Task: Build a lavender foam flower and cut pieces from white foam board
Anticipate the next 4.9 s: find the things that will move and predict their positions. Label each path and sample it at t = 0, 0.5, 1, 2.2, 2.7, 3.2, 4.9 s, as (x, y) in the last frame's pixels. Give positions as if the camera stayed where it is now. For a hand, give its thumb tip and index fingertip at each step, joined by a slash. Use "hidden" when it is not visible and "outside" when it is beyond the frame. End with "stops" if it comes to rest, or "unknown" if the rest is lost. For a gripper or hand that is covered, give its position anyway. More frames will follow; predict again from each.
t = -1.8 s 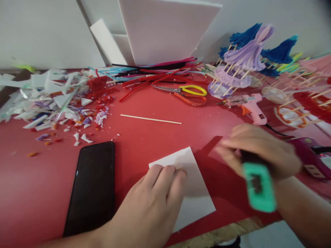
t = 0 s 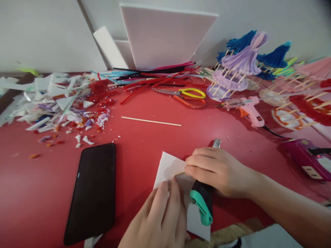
black and green utility knife: (205, 187) (204, 188) (208, 182) (207, 181) (234, 187) (240, 136) (240, 137)
left hand: (179, 217)/(183, 193) (183, 222)/(183, 195) (181, 220)/(183, 195) (184, 222)/(182, 196) (179, 218)/(183, 194) (180, 219)/(182, 194) unknown
right hand: (194, 171)/(188, 175) (195, 172)/(188, 176) (197, 166)/(190, 169) (197, 165)/(191, 168) (212, 178)/(208, 165) (227, 136)/(213, 137) (222, 141)/(224, 139)

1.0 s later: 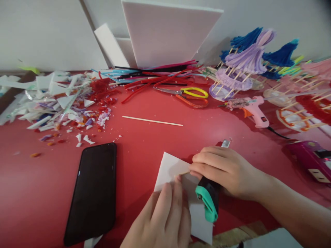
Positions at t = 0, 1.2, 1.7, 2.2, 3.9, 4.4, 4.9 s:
black and green utility knife: (211, 185) (209, 183) (238, 190) (246, 138) (244, 138) (251, 135) (241, 152)
right hand: (199, 168)/(192, 170) (199, 167)/(193, 169) (215, 180)/(211, 166) (232, 137)/(217, 138) (226, 142)/(228, 140) (235, 133)/(237, 131) unknown

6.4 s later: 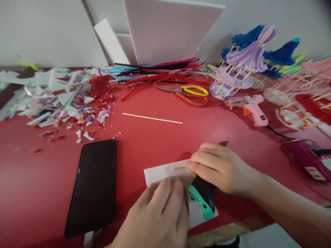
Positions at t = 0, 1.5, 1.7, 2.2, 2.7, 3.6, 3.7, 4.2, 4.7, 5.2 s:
black and green utility knife: (205, 187) (258, 167) (242, 143) (231, 143) (232, 144) (241, 143) (243, 143) (250, 138) (231, 159) (215, 178)
short wooden stick: (180, 167) (181, 167) (182, 167) (179, 167) (179, 167) (181, 166) (181, 166) (182, 165) (181, 165) (189, 164)
left hand: (181, 209)/(185, 190) (180, 205)/(185, 186) (181, 205)/(185, 187) (179, 202)/(184, 186) (180, 204)/(183, 185) (179, 202)/(183, 185) (180, 203)/(184, 185) (181, 202)/(184, 184) (190, 213)/(187, 184) outside/(185, 184)
right hand: (195, 164)/(193, 172) (263, 166)/(241, 152) (238, 136)/(226, 142) (216, 139)/(216, 147) (217, 141)/(216, 149) (226, 138)/(227, 147) (229, 138)/(228, 146) (238, 131)/(233, 142) unknown

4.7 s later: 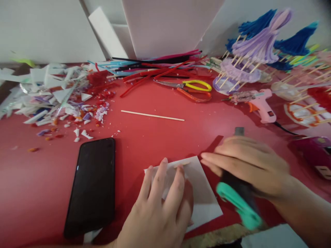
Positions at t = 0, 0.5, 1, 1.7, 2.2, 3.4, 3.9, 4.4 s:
black and green utility knife: (237, 159) (218, 178) (215, 184) (207, 183) (226, 171) (208, 179) (223, 161) (243, 138)
short wooden stick: (182, 165) (191, 164) (186, 166) (183, 163) stops
left hand: (191, 214)/(188, 184) outside/(187, 184) (190, 227)/(180, 183) (193, 214)/(188, 181) (194, 212)/(189, 180) (184, 208)/(186, 184) (186, 208)/(188, 181) (188, 209)/(188, 182)

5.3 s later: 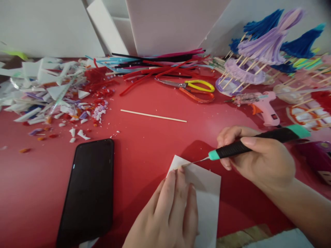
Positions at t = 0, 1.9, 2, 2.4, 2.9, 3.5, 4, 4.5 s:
black and green utility knife: (253, 144) (271, 112) (285, 110) hidden (292, 192) (219, 185) (221, 178) (214, 182)
small white foam square: (191, 203) (191, 203) (191, 203) (191, 203) (175, 189) (155, 165) (153, 165) (152, 167)
left hand: (189, 214)/(191, 188) (62, 130)/(60, 108) (109, 168)/(113, 147) (149, 197)/(156, 170) (213, 229)/(198, 180) (168, 202)/(176, 157) (181, 199)/(173, 154) (179, 201)/(176, 158)
right hand: (237, 138)/(232, 145) (267, 101)/(254, 102) (279, 103)/(268, 100) unknown

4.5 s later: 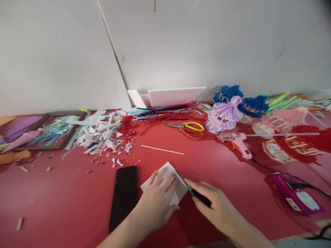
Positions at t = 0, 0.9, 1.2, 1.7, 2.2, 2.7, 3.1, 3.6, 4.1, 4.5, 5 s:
black and green utility knife: (201, 197) (210, 177) (211, 173) (209, 173) (209, 173) (210, 172) (211, 172) (209, 188) (203, 194) (202, 193) (201, 195)
narrow white foam strip: (137, 99) (136, 99) (143, 99) (147, 101) hidden hidden hidden hidden hidden hidden hidden
large white foam board: (175, 97) (175, 97) (175, 98) (177, 98) (173, 92) (170, 87) stops
left hand: (181, 208)/(179, 180) (136, 96)/(136, 88) (143, 95)/(142, 89) (150, 97)/(151, 92) (156, 97)/(155, 93) (152, 89)/(149, 86) (153, 81)/(144, 72) (176, 201)/(178, 182) (179, 201)/(180, 178) (179, 202)/(180, 179) (179, 199)/(179, 179)
right hand: (197, 195)/(183, 179) (203, 169)/(199, 158) (203, 164)/(200, 156) (204, 163)/(199, 155) (203, 163)/(199, 156) (203, 163)/(199, 157) (204, 161)/(200, 154) (201, 177)/(192, 166) (196, 190)/(186, 178) (196, 190)/(185, 178) (195, 192)/(184, 176)

